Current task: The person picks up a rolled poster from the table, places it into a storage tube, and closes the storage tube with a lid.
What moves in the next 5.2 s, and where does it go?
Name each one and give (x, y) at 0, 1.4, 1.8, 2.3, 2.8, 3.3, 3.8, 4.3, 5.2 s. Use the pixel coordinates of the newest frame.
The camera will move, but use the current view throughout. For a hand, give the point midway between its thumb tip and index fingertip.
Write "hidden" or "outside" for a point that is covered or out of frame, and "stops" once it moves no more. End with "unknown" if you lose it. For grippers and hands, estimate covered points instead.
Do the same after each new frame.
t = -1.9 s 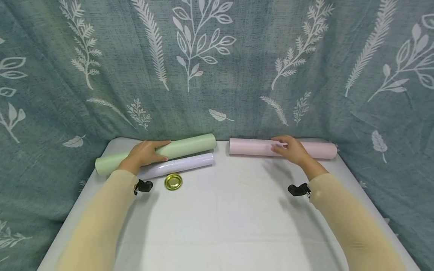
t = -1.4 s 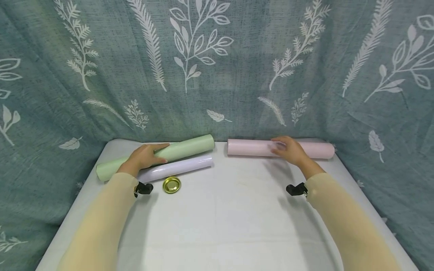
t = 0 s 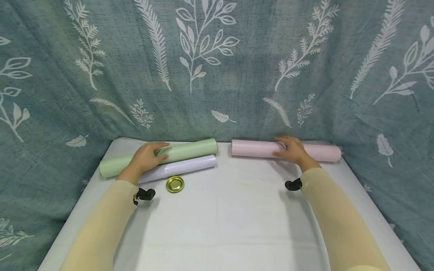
pink storage tube: (285, 151) (286, 151) (287, 152) (288, 154) (287, 158) (285, 162) (284, 165) (283, 168) (279, 171)
rolled white poster: (176, 169) (174, 169) (172, 171) (173, 171) (172, 171) (171, 169) (172, 168) (177, 170) (185, 172)
left hand: (176, 149) (178, 169) (176, 170) (176, 170) (174, 170) (173, 168) (172, 169) (175, 171) (183, 173)
right hand: (277, 145) (273, 148) (273, 149) (275, 150) (272, 152) (272, 157) (271, 162) (269, 166) (266, 169)

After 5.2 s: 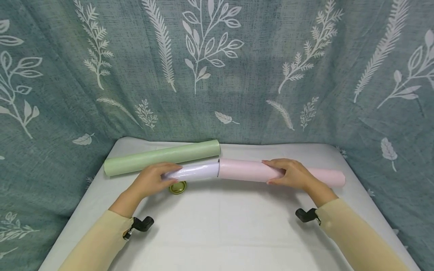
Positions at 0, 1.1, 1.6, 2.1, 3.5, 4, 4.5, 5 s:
pink storage tube: (281, 173) (278, 175) (274, 176) stops
rolled white poster: (188, 172) (190, 175) (197, 175) (203, 175) (204, 176) (206, 176) (207, 176) (211, 176)
left hand: (186, 173) (193, 173) (199, 173) (204, 174) (202, 174) (187, 171) (180, 170) (182, 171)
right hand: (269, 171) (265, 173) (261, 175) stops

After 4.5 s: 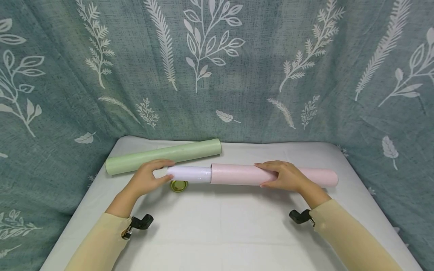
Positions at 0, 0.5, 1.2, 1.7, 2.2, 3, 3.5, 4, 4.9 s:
left hand: (181, 169) (183, 170) (192, 171) (198, 171) (204, 172) (209, 172) (208, 171) (209, 172) (213, 173)

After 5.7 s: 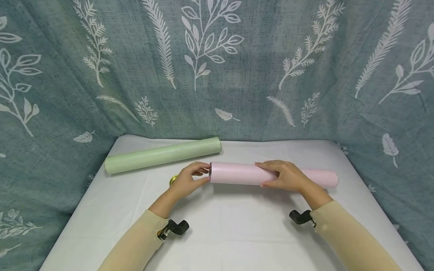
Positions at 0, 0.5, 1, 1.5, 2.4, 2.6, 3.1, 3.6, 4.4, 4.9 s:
round gold lid: (174, 181) (174, 181) (174, 181) (174, 181) (178, 182) (178, 182) (178, 183) (179, 182) (188, 177) (195, 175)
left hand: (216, 171) (213, 171) (196, 169) (186, 174) (188, 179) (189, 180) (190, 181) (192, 180) (197, 175) (203, 173)

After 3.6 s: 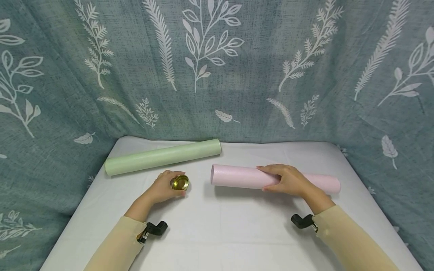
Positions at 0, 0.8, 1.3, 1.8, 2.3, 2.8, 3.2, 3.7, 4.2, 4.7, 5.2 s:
round gold lid: (180, 183) (189, 178) (196, 176) (202, 175) (206, 175) (208, 176) (208, 176) (207, 177) (209, 175) stops
left hand: (192, 181) (198, 176) (204, 174) (210, 173) (214, 173) (216, 174) (216, 174) (215, 175) (216, 172) stops

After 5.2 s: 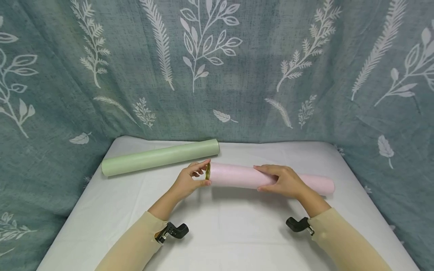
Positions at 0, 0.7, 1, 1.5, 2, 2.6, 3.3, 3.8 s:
pink storage tube: (272, 179) (273, 181) (278, 178) (284, 170) (286, 163) (285, 159) (284, 155) (284, 155)
round gold lid: (208, 172) (207, 175) (212, 172) (219, 163) (224, 155) (227, 151) stops
left hand: (216, 169) (215, 172) (212, 173) (202, 171) (192, 168) (186, 170) (178, 172) (173, 171)
right hand: (260, 177) (260, 179) (264, 175) (268, 168) (270, 160) (270, 155) (271, 152) (276, 150)

